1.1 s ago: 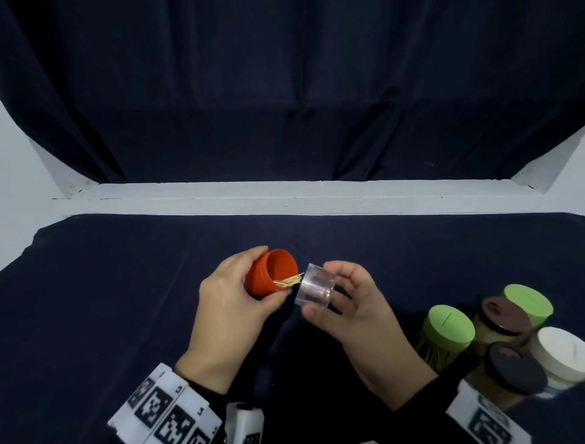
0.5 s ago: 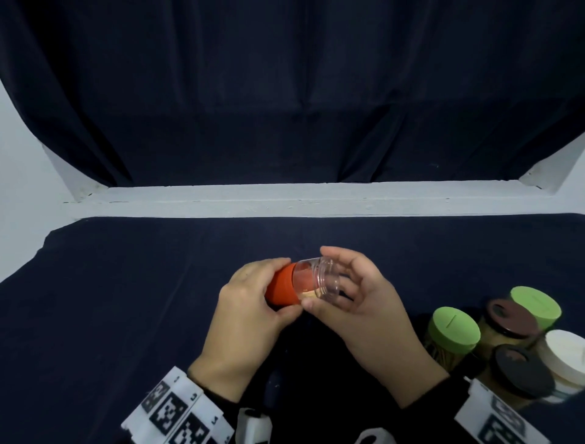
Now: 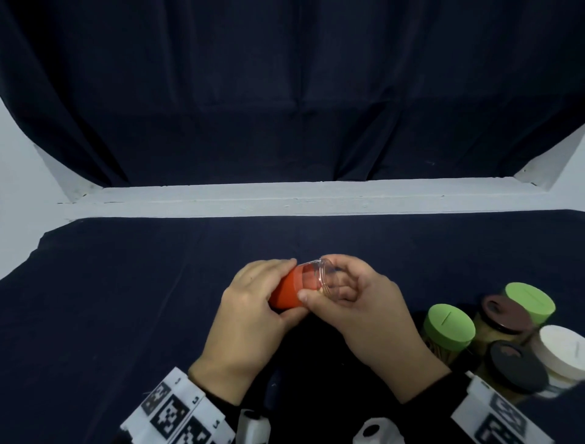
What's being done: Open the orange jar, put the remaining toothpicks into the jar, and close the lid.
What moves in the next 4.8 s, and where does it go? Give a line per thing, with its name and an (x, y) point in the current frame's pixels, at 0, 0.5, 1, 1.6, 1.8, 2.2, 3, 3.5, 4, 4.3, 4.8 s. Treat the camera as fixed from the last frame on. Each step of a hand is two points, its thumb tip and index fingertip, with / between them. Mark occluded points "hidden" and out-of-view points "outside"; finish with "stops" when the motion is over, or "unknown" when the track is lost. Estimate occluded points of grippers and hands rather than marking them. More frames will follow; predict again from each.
orange jar: (289, 288) (320, 293) (376, 341) (387, 367) stops
clear plastic lid: (315, 278) (345, 281) (384, 322) (392, 348) stops
green-lidded toothpick jar: (446, 336) (446, 336) (446, 336) (446, 336) (446, 336) (456, 341) (268, 241) (264, 260) (270, 260) (278, 265) (278, 265)
black-lidded toothpick jar: (510, 375) (510, 375) (510, 375) (510, 375) (510, 375) (499, 381) (319, 253) (313, 260) (305, 262) (319, 263) (319, 263)
small bunch of toothpicks: (324, 289) (345, 285) (366, 316) (389, 349) stops
left hand: (314, 308)/(297, 262) (343, 308)/(333, 260) (357, 371)/(365, 309) (348, 324)/(371, 302) (425, 311)/(420, 275) (450, 364)/(459, 318) (270, 247)/(274, 217) (264, 271)/(266, 237) (269, 279)/(269, 229) (317, 233)/(308, 196) (454, 296)/(450, 259)
right hand: (298, 298)/(315, 259) (324, 298)/(342, 258) (365, 332)/(379, 303) (382, 373)/(412, 304) (478, 357)/(504, 307) (492, 372)/(513, 350) (319, 263)/(323, 224) (318, 271)/(317, 242) (299, 281)/(307, 239) (333, 215)/(344, 183) (557, 310)/(580, 292)

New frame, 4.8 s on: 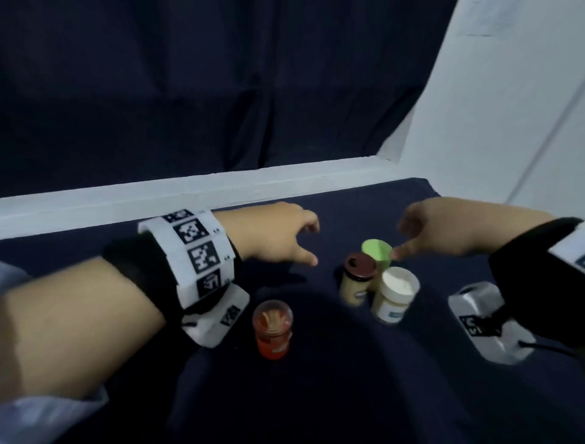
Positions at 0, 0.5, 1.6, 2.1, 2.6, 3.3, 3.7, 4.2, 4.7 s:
orange jar: (273, 341) (273, 341) (273, 341) (273, 341) (273, 341) (287, 327) (294, 301) (301, 275) (306, 254)
clear plastic lid: (272, 320) (272, 320) (272, 320) (272, 320) (272, 320) (289, 304) hidden hidden hidden
brown-lidded toothpick jar: (357, 278) (362, 279) (235, 247) (239, 252) (241, 245) (243, 231) stops
white-lidded toothpick jar: (395, 295) (393, 296) (273, 240) (262, 244) (273, 230) (273, 230) (273, 230) (273, 230) hidden
green-lidded toothpick jar with label: (377, 258) (377, 258) (377, 258) (377, 258) (377, 258) (363, 260) (342, 239) (336, 237) (335, 236)
left hand: (319, 261)/(317, 230) (357, 286)/(362, 252) (241, 245)/(238, 219) (239, 255)/(238, 231) (286, 248)/(272, 226) (292, 326)/(293, 296) (329, 229)/(318, 222) (313, 238)/(309, 228) (305, 241)/(303, 224)
right hand: (385, 255)/(401, 238) (386, 307)/(402, 279) (275, 251)/(277, 227) (268, 257)/(270, 231) (336, 236)/(334, 203) (363, 271)/(358, 245) (340, 247)/(337, 220) (333, 242)/(331, 221) (334, 246)/(324, 216)

